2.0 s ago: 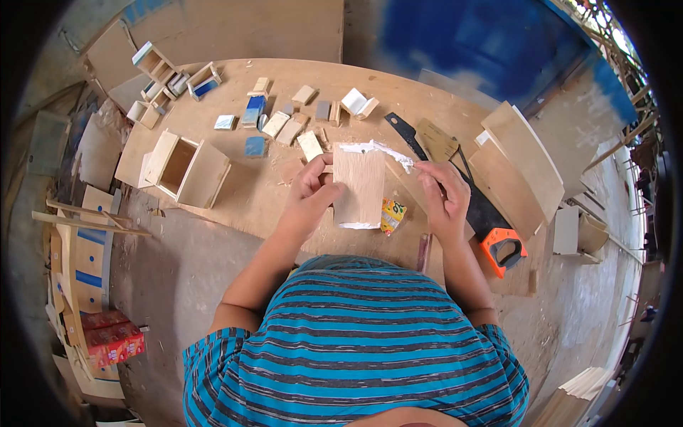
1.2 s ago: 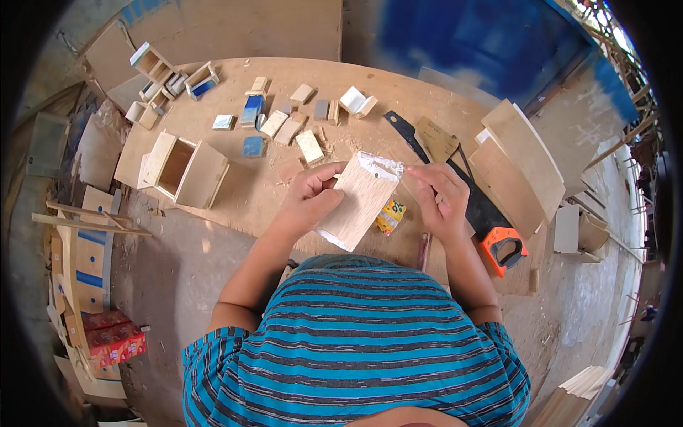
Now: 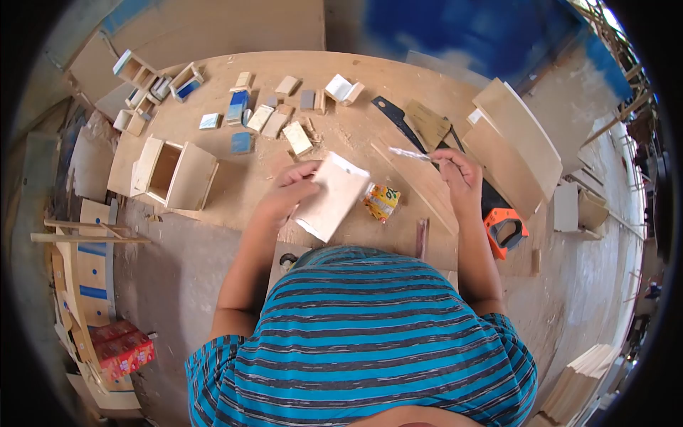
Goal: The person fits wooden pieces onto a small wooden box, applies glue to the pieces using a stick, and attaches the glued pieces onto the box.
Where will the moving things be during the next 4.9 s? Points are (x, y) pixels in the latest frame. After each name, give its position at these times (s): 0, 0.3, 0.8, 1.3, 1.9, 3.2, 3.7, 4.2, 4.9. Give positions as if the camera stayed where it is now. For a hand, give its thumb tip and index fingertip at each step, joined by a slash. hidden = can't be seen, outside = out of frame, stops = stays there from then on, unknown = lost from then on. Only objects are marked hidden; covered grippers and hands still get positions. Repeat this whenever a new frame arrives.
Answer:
flat wooden panel with glued edges: (333, 196) (347, 190) (365, 186) (346, 202) (165, 217) (155, 177) (159, 173) (165, 169) (167, 169)
thin glue stick: (412, 155) (419, 207) (402, 202) hidden hidden hidden hidden hidden hidden
left hand: (316, 188)/(332, 168) (335, 183)/(347, 168) (351, 187)/(359, 170) (326, 201)/(339, 176) (151, 213)/(145, 191) (159, 220)/(135, 199) (172, 212)/(150, 188) (170, 204)/(154, 184) (168, 202)/(152, 177)
right hand: (442, 165)/(432, 159) (442, 203)/(435, 202) (412, 203)/(413, 201) (372, 219)/(358, 195) (192, 238)/(165, 189) (177, 162)/(155, 157) (178, 162)/(153, 153) (186, 148)/(172, 138) (187, 153)/(176, 141)

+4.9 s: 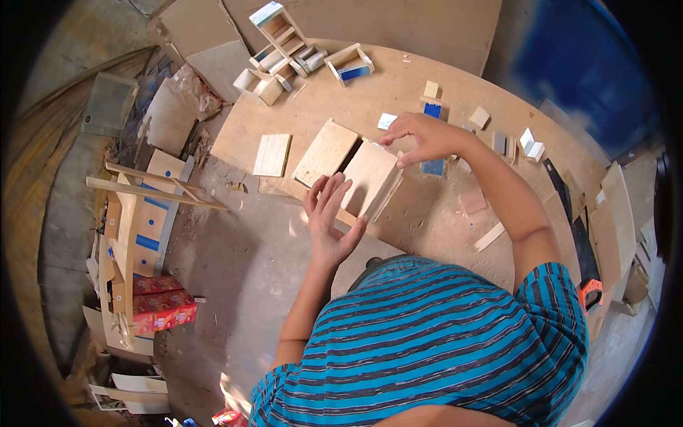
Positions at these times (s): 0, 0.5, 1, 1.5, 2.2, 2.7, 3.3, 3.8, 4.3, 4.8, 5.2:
left hand: (365, 218)/(348, 182) (336, 217)/(340, 204) (339, 207)/(343, 199) (337, 208)/(337, 194) (338, 207)/(336, 191) (339, 207)/(337, 191) (355, 222)/(349, 200) (360, 226)/(353, 203) (360, 229)/(353, 204) (356, 229)/(354, 205) (352, 239)/(325, 205)
right hand: (402, 167)/(382, 145) (400, 166)/(382, 143) (400, 166)/(383, 144) (401, 166)/(396, 152) (401, 164)/(398, 154) (403, 163)/(400, 154) (401, 164)/(401, 154) (398, 162)/(397, 147) (393, 158)/(393, 145) (393, 159)/(392, 146) (434, 121)/(433, 113)

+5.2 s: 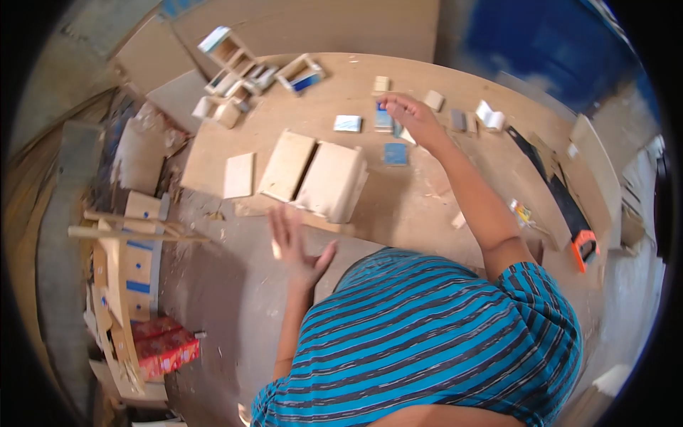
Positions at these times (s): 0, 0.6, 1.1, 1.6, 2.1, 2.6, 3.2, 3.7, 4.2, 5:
narrow wooden strip: (459, 220) (469, 209) (357, 149) (293, 153) (281, 156) (279, 157) (279, 159) stops
left hand: (326, 241)/(293, 211) (257, 229)/(256, 223) (258, 238)/(258, 235) (243, 267)/(243, 267) (250, 259)/(247, 259) (253, 262)/(251, 261) stops
right hand: (383, 110)/(382, 104) (479, 202)/(475, 193) (391, 146)/(392, 141) (327, 141)/(332, 133) (319, 149)/(321, 129) (317, 146)/(317, 129) (318, 140)/(321, 127) (319, 148)/(320, 129) stops

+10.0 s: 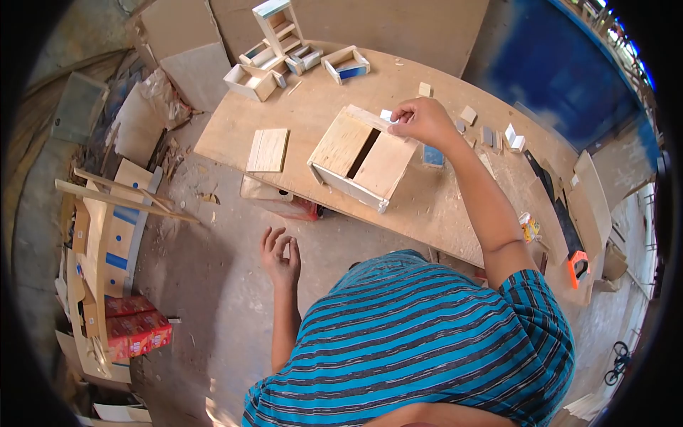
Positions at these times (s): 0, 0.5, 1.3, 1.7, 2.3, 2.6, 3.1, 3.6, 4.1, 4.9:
narrow wooden strip: (375, 121) (378, 123) (375, 122) (377, 123) (454, 163) (459, 190) (455, 218) (483, 214) (461, 224) (469, 207)
left hand: (291, 240)/(291, 240) (295, 241)/(295, 240) (298, 238)/(297, 238) (301, 237)/(300, 238) (357, 254)/(357, 252) (388, 247)/(387, 249) (462, 216)/(464, 215) (489, 198)/(491, 204) (466, 205)/(467, 221) (473, 209)/(474, 200)
right hand: (393, 131)/(397, 123) (418, 116)/(420, 116) (392, 132)/(397, 127) (387, 137)/(391, 129) (462, 170)/(453, 166) (466, 195)/(460, 197) (468, 218)/(457, 239) (502, 251)/(497, 246) (516, 179)/(509, 163) (507, 145)/(501, 138)

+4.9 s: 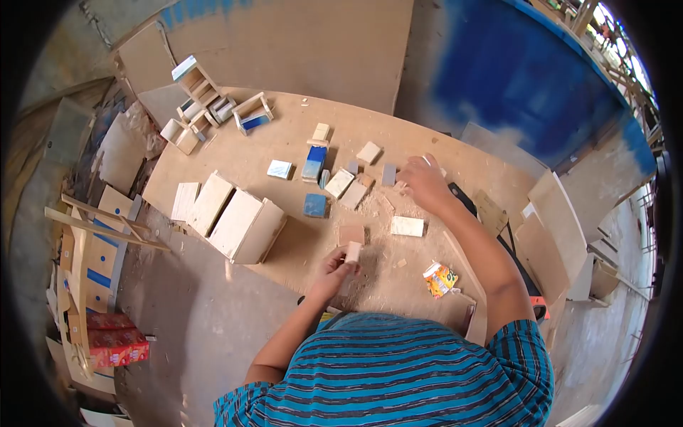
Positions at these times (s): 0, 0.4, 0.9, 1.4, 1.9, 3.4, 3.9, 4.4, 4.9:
flat wooden panel with glued edges: (235, 223) (235, 223) (235, 223) (235, 223) (235, 223) (235, 223) (246, 222) (242, 222) (249, 214)
narrow wooden strip: (351, 259) (381, 263) (381, 265) (383, 262) (382, 262) (371, 266) stops
small grey wood block: (352, 168) (352, 168) (352, 168) (354, 167) (353, 190) (355, 209) stops
left hand: (352, 263)/(356, 252) (379, 268)/(382, 256) (377, 267)/(382, 252) (379, 268)/(381, 251) (377, 269)/(380, 253) (228, 281)/(229, 275) (198, 202)/(216, 201) (199, 204)/(220, 205) (200, 228)/(214, 214)
right hand: (408, 185)/(401, 176) (398, 179)/(398, 167) (374, 182)/(368, 163) (359, 169)/(350, 159) (350, 198)/(346, 190) (296, 250)/(298, 231) (286, 241)/(289, 231) (284, 237)/(281, 232) (295, 215)/(292, 211)

